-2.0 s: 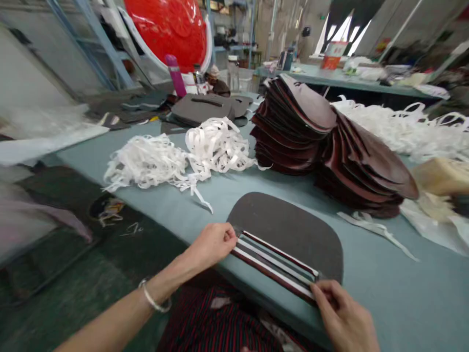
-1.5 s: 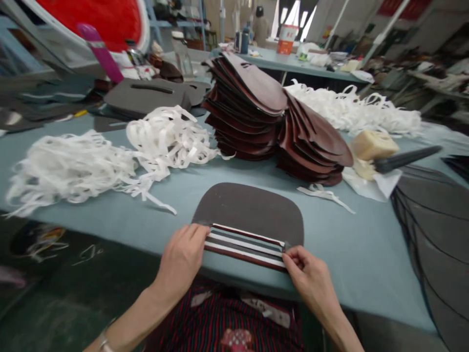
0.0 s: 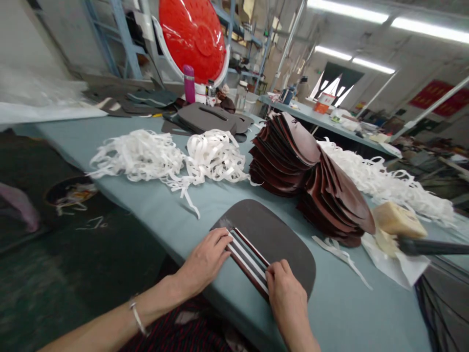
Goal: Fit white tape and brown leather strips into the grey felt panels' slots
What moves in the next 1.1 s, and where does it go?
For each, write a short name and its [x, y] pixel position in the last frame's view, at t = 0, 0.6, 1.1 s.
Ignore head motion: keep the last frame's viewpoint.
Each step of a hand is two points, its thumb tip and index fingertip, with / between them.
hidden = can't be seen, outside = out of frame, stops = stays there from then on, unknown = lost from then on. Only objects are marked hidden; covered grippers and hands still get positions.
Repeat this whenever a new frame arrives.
white tape strip: [248, 254] [237, 244] [236, 249]
right hand: [271, 269]/[268, 276] [250, 251]/[247, 256] [249, 267]/[240, 256]

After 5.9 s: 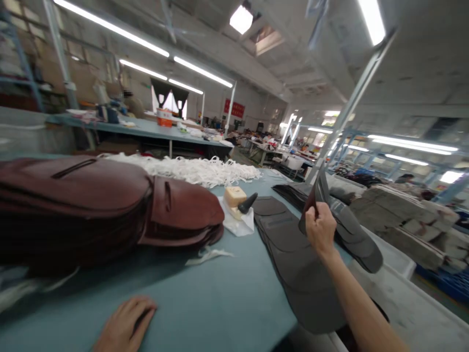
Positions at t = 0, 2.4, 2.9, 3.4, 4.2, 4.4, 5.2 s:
white tape strip: hidden hidden hidden hidden [148, 286] [122, 305] outside

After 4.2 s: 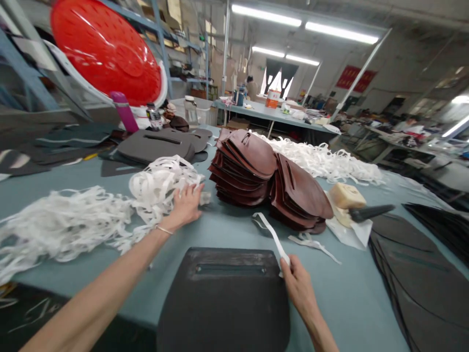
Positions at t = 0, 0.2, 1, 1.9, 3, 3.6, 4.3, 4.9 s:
white tape strip: [277, 241] [266, 243] [254, 300] [251, 294] [246, 268] [242, 266] [246, 268] [227, 263]
white tape strip: hidden hidden [243, 252] [224, 219] stops
left hand: [202, 208]/[204, 186] [239, 238]/[240, 234] [255, 287]/[260, 298] [248, 294]/[248, 299] [209, 256]/[205, 262] [211, 256]/[204, 263] [213, 260]/[216, 253] [207, 272]/[214, 259]
right hand: [281, 260]/[283, 270] [270, 257]/[264, 266] [275, 290]/[271, 302] [263, 291]/[255, 293] [284, 276]/[284, 284] [287, 274]/[286, 284] [283, 277]/[279, 271] [233, 259]/[237, 261]

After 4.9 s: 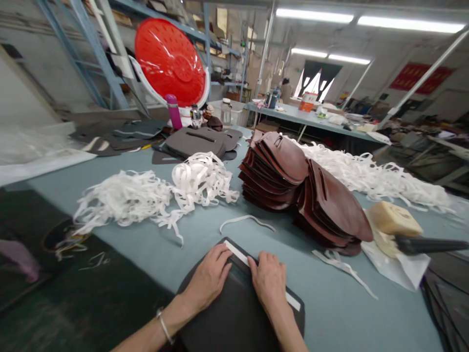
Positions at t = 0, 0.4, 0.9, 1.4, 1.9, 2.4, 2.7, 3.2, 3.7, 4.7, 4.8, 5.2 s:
white tape strip: [245, 261] [264, 278] [261, 276] [249, 266] [267, 267] stops
white tape strip: [178, 233] [178, 233] [178, 233] [178, 233] [176, 230] [220, 274] [242, 288] [260, 295] [262, 286] stops
left hand: [228, 264]/[235, 253] [225, 259]/[236, 243] [224, 260]/[235, 245] [224, 259]/[234, 252] [159, 238]/[163, 218] [172, 228]/[180, 221] [215, 263]/[222, 251] [235, 277]/[234, 284] [229, 263]/[229, 269] [228, 276]/[239, 267] [225, 282]/[243, 270] [235, 269]/[247, 261]
right hand: [253, 259]/[256, 262] [236, 257]/[231, 248] [303, 321]/[287, 304] [273, 295]/[267, 284] [197, 238]/[197, 229] [226, 291]/[231, 304] [252, 310]/[252, 324] [292, 311]/[291, 321] [298, 307]/[297, 317] [306, 311]/[301, 317] [306, 310]/[301, 317] [300, 302]/[295, 297]

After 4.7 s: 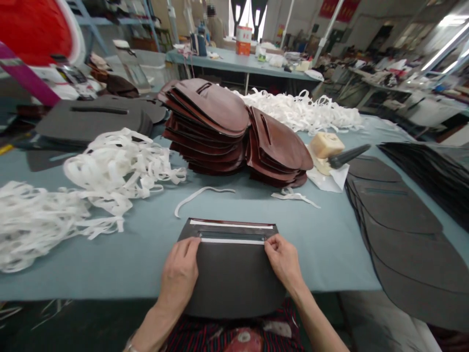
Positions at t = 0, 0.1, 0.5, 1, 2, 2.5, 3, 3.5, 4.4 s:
white tape strip: [232, 242] [233, 241] [230, 244] [213, 244] [205, 249] [195, 243] [209, 252] [196, 256] [218, 247]
left hand: [192, 253]/[203, 239] [191, 259]/[207, 239] [196, 243]/[208, 231] [202, 238]/[212, 226] [194, 239]/[185, 220] [183, 236]/[180, 226] [185, 243]/[194, 233] [185, 247]/[196, 233] [189, 250]/[202, 237]
right hand: [270, 243]/[268, 249] [270, 243]/[268, 249] [264, 239]/[260, 238] [219, 235]/[212, 232] [221, 245]/[216, 241] [221, 240]/[221, 241] [201, 241]/[196, 238] [253, 260]/[245, 251] [254, 261]/[247, 253]

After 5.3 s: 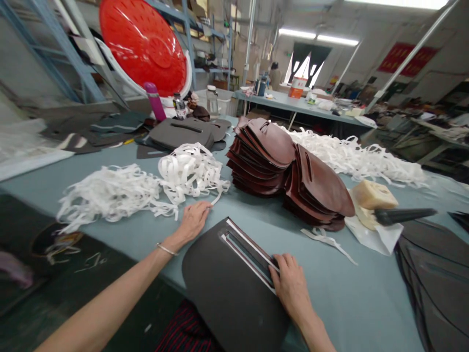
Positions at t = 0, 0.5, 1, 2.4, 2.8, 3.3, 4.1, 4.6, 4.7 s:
grey felt panel with slot: [236, 286] [261, 265] [241, 247] stops
white tape strip: hidden hidden hidden [219, 250] [237, 268] stops
left hand: [208, 211]/[213, 208] [210, 242]/[213, 233] [177, 227]/[184, 225] [252, 263]/[254, 265] [214, 254]/[213, 260] [203, 247]/[204, 252] [199, 247]/[200, 250] [203, 268]/[216, 253] [206, 276]/[218, 257]
right hand: [275, 265]/[273, 259] [266, 288]/[268, 300] [192, 262]/[192, 273] [253, 265]/[249, 273] [262, 279]/[260, 287] [264, 289]/[263, 297] [263, 286]/[264, 298] [267, 288]/[267, 297] [268, 289]/[267, 298]

